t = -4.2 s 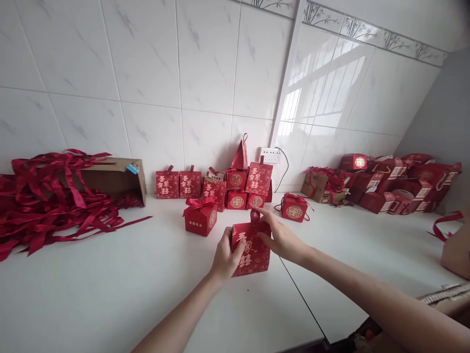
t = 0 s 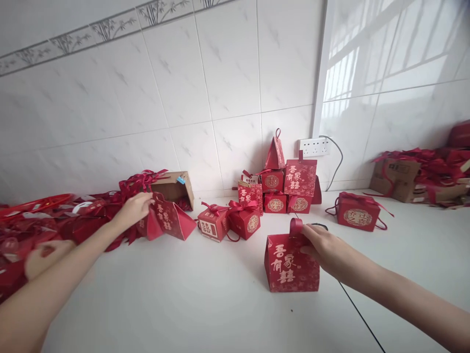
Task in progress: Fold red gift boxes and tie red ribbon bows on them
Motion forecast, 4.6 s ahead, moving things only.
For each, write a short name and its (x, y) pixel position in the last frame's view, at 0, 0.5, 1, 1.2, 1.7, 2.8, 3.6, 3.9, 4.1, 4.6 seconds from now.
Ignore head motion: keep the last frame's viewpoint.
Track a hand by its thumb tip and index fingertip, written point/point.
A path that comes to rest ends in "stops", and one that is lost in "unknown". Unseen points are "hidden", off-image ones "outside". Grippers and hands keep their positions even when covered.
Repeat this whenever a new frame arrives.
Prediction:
red square gift box with ribbon bow: (244, 220) (244, 220) (244, 220) (244, 220) (244, 220) (244, 220) (216, 227) (209, 227) stops
pair of red triangular gift boxes: (167, 220) (210, 176) (220, 194) (226, 192) hidden (231, 192) stops
red gift box with cream label, bow and cord handle: (213, 224) (213, 224) (213, 224) (213, 224) (213, 224) (213, 224) (183, 247) (174, 244) stops
left hand: (151, 200)/(152, 203) (202, 164)/(208, 163) (214, 182)/(216, 182) (225, 188)/(229, 185) unknown

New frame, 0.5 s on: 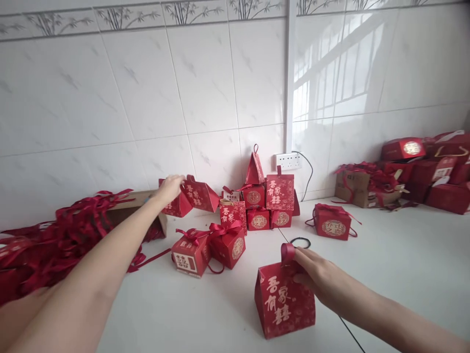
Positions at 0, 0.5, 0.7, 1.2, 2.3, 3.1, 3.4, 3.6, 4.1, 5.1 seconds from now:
red triangular gift box with gold characters and ribbon loop: (286, 299) (285, 297) (285, 295) (285, 293) (286, 297) (289, 298) (291, 302) (291, 305) (286, 301) (284, 329)
red square gift box with ribbon bow: (227, 245) (227, 245) (227, 245) (227, 245) (227, 245) (196, 261) (188, 268) stops
pair of red triangular gift boxes: (188, 197) (200, 216) (207, 213) hidden (212, 212) stops
red gift box with cream label, bow and cord handle: (191, 255) (191, 255) (191, 255) (191, 255) (191, 255) (152, 299) (137, 303) stops
left hand: (177, 184)/(186, 183) (192, 203)/(196, 203) (206, 209)/(210, 205) unknown
right hand: (300, 269)/(290, 269) (303, 274)/(295, 277) (302, 274)/(294, 277) (301, 274)/(295, 280) (303, 272)/(299, 278) (300, 274)/(290, 265) (298, 279)/(291, 272) (298, 274)/(296, 277) (292, 272)/(297, 275) (291, 291)/(291, 294)

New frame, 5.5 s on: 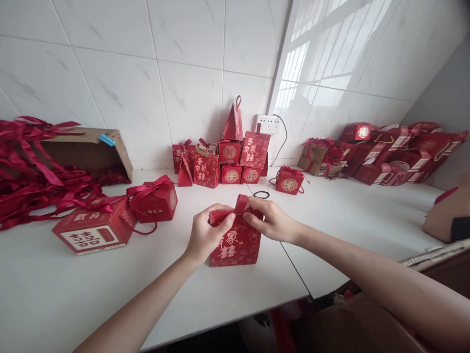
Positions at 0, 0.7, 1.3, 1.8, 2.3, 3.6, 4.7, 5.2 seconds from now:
red triangular gift box with gold characters and ribbon loop: (236, 238) (236, 239) (245, 196) (247, 220) (268, 229) (253, 221) (259, 224) (249, 220)
left hand: (233, 215)/(232, 215) (234, 213)/(233, 220) (221, 214)/(216, 194) (223, 220)/(220, 204) (246, 259)/(259, 254) (233, 244)/(227, 202) (238, 255)/(239, 226) (232, 242)/(229, 219)
right hand: (246, 216)/(243, 217) (243, 214)/(238, 216) (269, 180)/(271, 183) (254, 197)/(258, 201) (263, 180)/(266, 188) (271, 176)/(271, 191) (272, 181)/(273, 188) (264, 191)/(265, 189)

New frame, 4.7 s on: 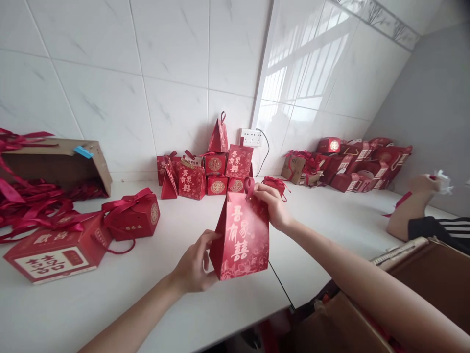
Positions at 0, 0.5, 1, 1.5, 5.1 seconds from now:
red triangular gift box with gold characters and ribbon loop: (242, 235) (232, 232) (232, 232) (231, 229) hidden
red square gift box with ribbon bow: (133, 217) (133, 217) (133, 217) (133, 217) (123, 219)
left hand: (221, 269)/(221, 238) (216, 255)/(213, 231) (216, 256)/(214, 231) (215, 252)/(211, 230) (147, 201)/(130, 197)
right hand: (253, 192)/(254, 199) (245, 202)/(247, 201) (243, 198)/(245, 201) (251, 208)/(241, 199) unknown

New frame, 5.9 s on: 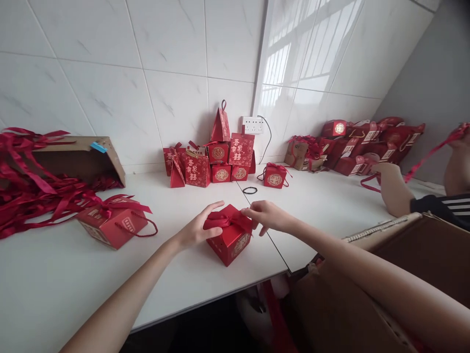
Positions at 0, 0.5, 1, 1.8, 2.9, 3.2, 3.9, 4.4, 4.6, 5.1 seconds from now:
red square gift box with ribbon bow: (228, 234) (224, 234) (223, 234) (221, 237) (221, 235) (220, 235) (222, 239) (223, 240) (218, 237) (223, 233)
left hand: (223, 226)/(225, 202) (226, 236)/(221, 205) (221, 226)/(222, 218) (218, 220)/(224, 223) (227, 226)/(226, 227) stops
right hand: (237, 214)/(251, 221) (233, 216)/(226, 207) (236, 219)/(236, 222) (236, 233)/(237, 239) (215, 243)/(219, 250) (213, 249)/(221, 254) (235, 240)/(255, 245) (239, 247)/(251, 240) (214, 248)/(220, 252) (201, 267)/(212, 271)

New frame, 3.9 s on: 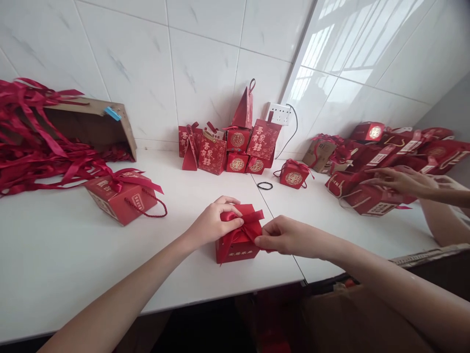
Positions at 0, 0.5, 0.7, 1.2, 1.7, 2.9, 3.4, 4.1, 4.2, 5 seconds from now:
red square gift box with ribbon bow: (237, 234) (239, 236) (235, 232) (241, 229) (238, 235) (240, 234) (237, 236) (247, 228) (247, 228) (241, 242)
left hand: (244, 221)/(242, 223) (245, 221)/(243, 223) (243, 222)/(241, 222) (243, 220)/(242, 223) (242, 216)/(240, 211) (220, 212)/(211, 227) (238, 213)/(243, 216) (241, 215)/(247, 221) (244, 221)/(247, 223) (247, 224)/(246, 225)
right hand: (254, 240)/(276, 248) (257, 247)/(272, 242) (232, 246)/(237, 250) (217, 266)/(227, 271) (246, 217)/(264, 225) (258, 225)/(273, 225) (226, 246)/(230, 237) (223, 246)/(221, 248) (222, 252)/(224, 258) (241, 232)/(247, 213)

